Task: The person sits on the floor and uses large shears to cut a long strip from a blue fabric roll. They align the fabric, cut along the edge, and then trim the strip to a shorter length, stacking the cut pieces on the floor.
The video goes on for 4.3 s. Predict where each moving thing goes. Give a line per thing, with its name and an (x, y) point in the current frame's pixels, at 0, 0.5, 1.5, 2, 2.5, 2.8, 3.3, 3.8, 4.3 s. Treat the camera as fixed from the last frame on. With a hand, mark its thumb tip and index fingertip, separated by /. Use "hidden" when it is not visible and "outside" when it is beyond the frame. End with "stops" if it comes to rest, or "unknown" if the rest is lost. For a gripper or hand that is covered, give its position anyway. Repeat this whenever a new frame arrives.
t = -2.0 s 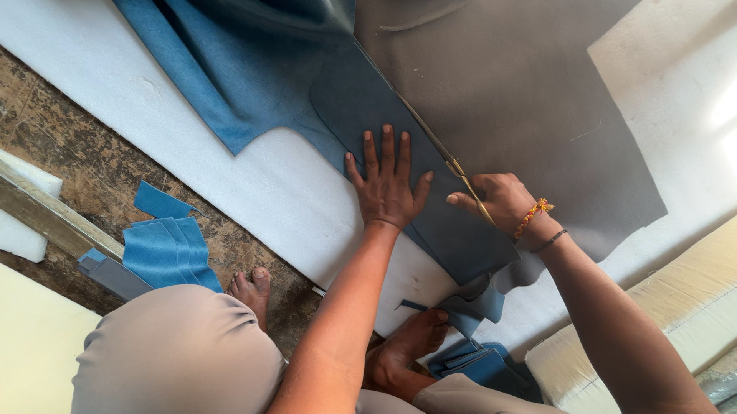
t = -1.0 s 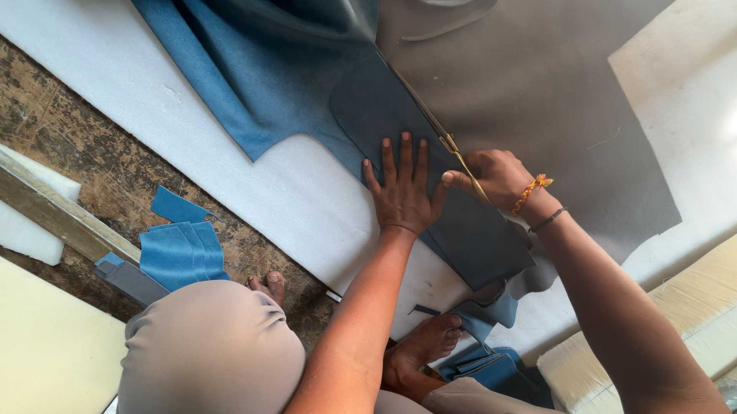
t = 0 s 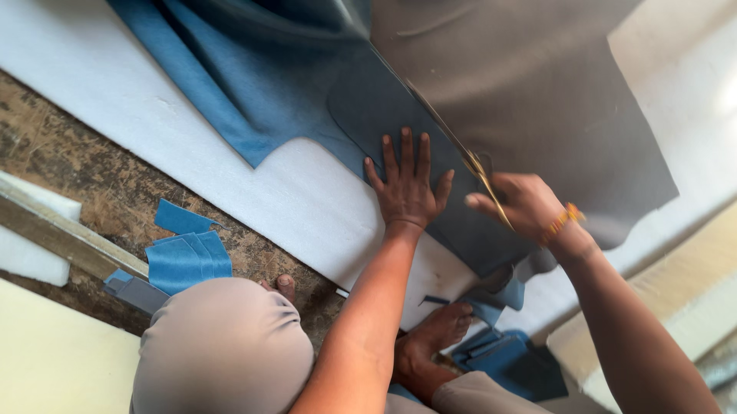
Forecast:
large brass-handled shears: (471, 159) (533, 397) (584, 374) (559, 354) (543, 349) (538, 345) (529, 335) (527, 331) (516, 319)
large blue fabric sheet: (248, 58) (248, 58) (248, 58) (248, 58) (216, 100) (210, 106) (205, 114) stops
small blue fabric offcut with tail: (495, 297) (495, 297) (548, 356) (533, 332) stops
left hand: (448, 174)/(424, 137) (468, 198)/(442, 162) (542, 390)/(557, 362) (524, 363)/(530, 335) (469, 290)/(469, 292) (471, 287)/(472, 288) (472, 283)/(474, 287) (476, 285)/(478, 291) (477, 287)/(479, 291)
right hand: (469, 204)/(500, 202) outside (575, 411)/outside (560, 389)/(572, 393) (546, 384)/(557, 383) (542, 379)/(549, 372) (535, 371)/(554, 373) (534, 368)/(550, 369) (520, 355)/(542, 353)

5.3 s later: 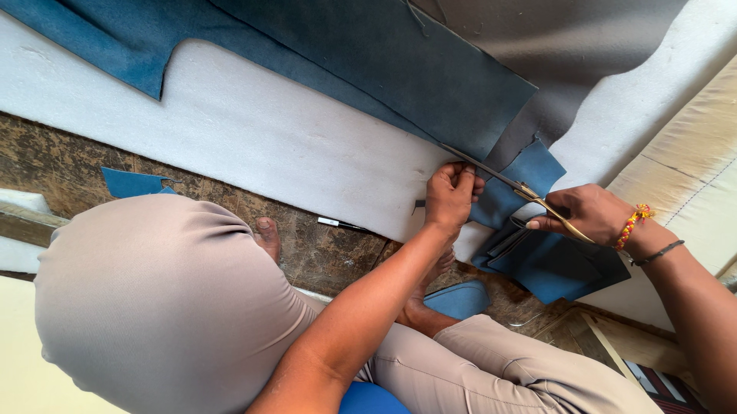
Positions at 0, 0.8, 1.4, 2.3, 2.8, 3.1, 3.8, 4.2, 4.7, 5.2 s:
large brass-handled shears: (524, 192) (512, 184) (496, 177) (482, 167) (471, 157) (467, 151) (454, 134) (444, 122) (426, 107) (410, 95)
large blue fabric sheet: (104, 29) (99, 26) (109, 21) (118, 12) (114, 10) (115, 11) (119, 5) outside outside outside
left hand: (472, 165)/(478, 173) (468, 168)/(472, 171) (466, 174)/(468, 176) (463, 179)/(466, 179) (462, 178)/(465, 180) (463, 177)/(465, 182) (463, 178)/(465, 181) (460, 181)/(465, 180) (459, 181)/(463, 181) (463, 183)/(464, 188)
right hand: (530, 227)/(569, 222) (520, 222)/(544, 215) (502, 217)/(525, 212) (488, 204)/(512, 200) (478, 196)/(504, 191) (474, 190)/(493, 184) (461, 173)/(488, 168) (449, 162)/(478, 157) (433, 147)/(464, 143) (416, 133)/(453, 132)

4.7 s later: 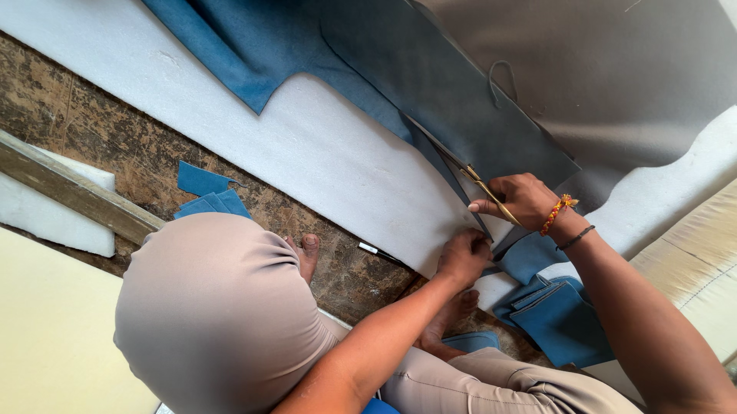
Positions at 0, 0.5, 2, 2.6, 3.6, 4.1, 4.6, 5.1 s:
large brass-handled shears: (470, 173) (458, 160) (432, 131) (419, 118) (426, 121) (443, 120) (448, 120) (435, 113)
large blue fabric sheet: (242, 32) (246, 29) (245, 18) (245, 12) outside outside stops
left hand: (486, 243)/(488, 243) (489, 246)/(489, 249) (490, 253)/(489, 257) (491, 253)/(490, 257) (330, 120)/(332, 118) (334, 75)/(338, 18) (332, 72)/(333, 9) (359, 8)/outside
right hand: (471, 210)/(497, 210) (459, 195)/(489, 199) (432, 164)/(463, 172) (417, 152)/(448, 160) (423, 151)/(450, 170) (437, 154)/(466, 168) (447, 151)/(467, 160) (430, 149)/(462, 156)

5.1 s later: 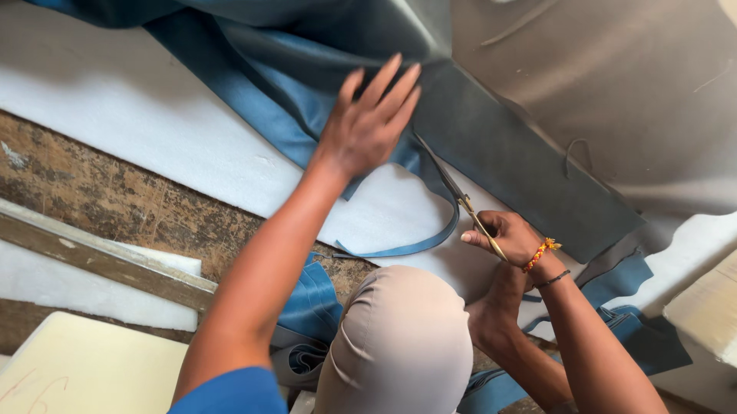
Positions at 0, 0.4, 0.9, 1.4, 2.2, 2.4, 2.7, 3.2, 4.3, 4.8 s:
large brass-handled shears: (465, 202) (470, 196) (459, 198) (445, 205) (408, 200) (396, 200) (388, 192) (393, 179) (391, 142) (395, 130)
large blue fabric sheet: (294, 52) (294, 52) (294, 52) (290, 50) outside outside outside outside outside outside
left hand: (396, 121)/(408, 96) (416, 94)/(435, 56) (417, 93)/(434, 57) (413, 92)/(432, 55) (406, 94)/(430, 54) (407, 95)/(432, 55) (384, 104)/(404, 59) (307, 124)/(307, 83) stops
right hand: (464, 240)/(494, 244) (468, 234)/(493, 240) (458, 229)/(482, 240) (441, 235)/(451, 247) (391, 224)/(395, 239) (376, 221)/(377, 237) (362, 212)/(364, 232) (358, 196)/(354, 216) (352, 163)/(344, 182) (364, 150)/(348, 170)

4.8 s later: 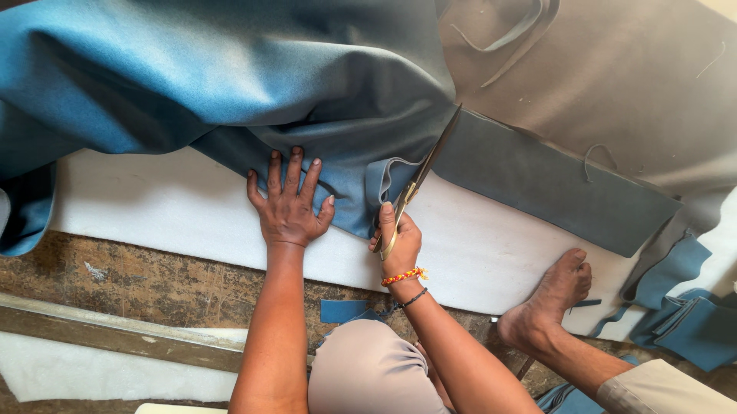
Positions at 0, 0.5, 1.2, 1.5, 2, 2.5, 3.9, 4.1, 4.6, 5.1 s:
large brass-handled shears: (408, 193) (406, 193) (404, 188) (401, 186) (421, 253) (453, 255) (441, 243) stops
long blue fabric strip with rounded corner: (553, 183) (553, 183) (553, 183) (553, 183) (553, 183) (553, 183) (577, 188) (571, 191) (567, 203) (563, 197)
left hand: (328, 192)/(319, 159) (328, 192)/(320, 158) (328, 193)/(319, 159) (327, 192)/(318, 158) (329, 191)/(321, 155) (327, 185)/(315, 152) (470, 143)/(458, 118) (464, 119)/(439, 100) (459, 129)/(441, 124) (473, 136)/(454, 128)
right hand: (387, 205)/(378, 224) (378, 205)/(370, 221) (381, 199)/(370, 221) (373, 195)/(367, 217) (401, 279)/(419, 289) (461, 307)/(471, 303) (613, 226)/(622, 227) (618, 229)/(629, 228) (622, 243)/(634, 248) (617, 239)/(641, 242)

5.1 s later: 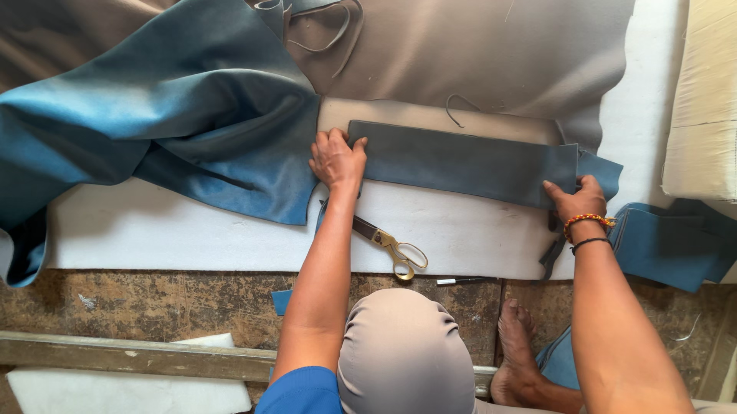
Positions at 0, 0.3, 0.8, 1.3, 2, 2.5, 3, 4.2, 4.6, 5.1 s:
long blue fabric strip with rounded corner: (461, 163) (464, 161) (498, 214) (441, 281) (407, 281) (407, 281) (407, 281) (407, 281) (423, 283) (433, 278)
long blue rectangular fabric strip: hidden hidden (455, 159) (486, 164) (444, 164) (473, 162) (454, 157) outside outside outside
left hand: (365, 140)/(348, 140) (363, 142)/(351, 142) (437, 284)/(434, 273) (345, 333)/(341, 323) (367, 130)/(351, 131) (411, 156)/(396, 153) (372, 147)/(353, 133) (425, 206)/(422, 189) (407, 269)/(406, 252) (425, 292)/(437, 252)
right hand: (544, 185)/(574, 182) (546, 185)/(578, 181) (549, 185)/(587, 167) (589, 168)/(606, 162) (450, 155)/(462, 155) (474, 160)/(489, 163) (458, 162)/(482, 160) outside (526, 279)/(530, 253) (502, 288)/(499, 276)

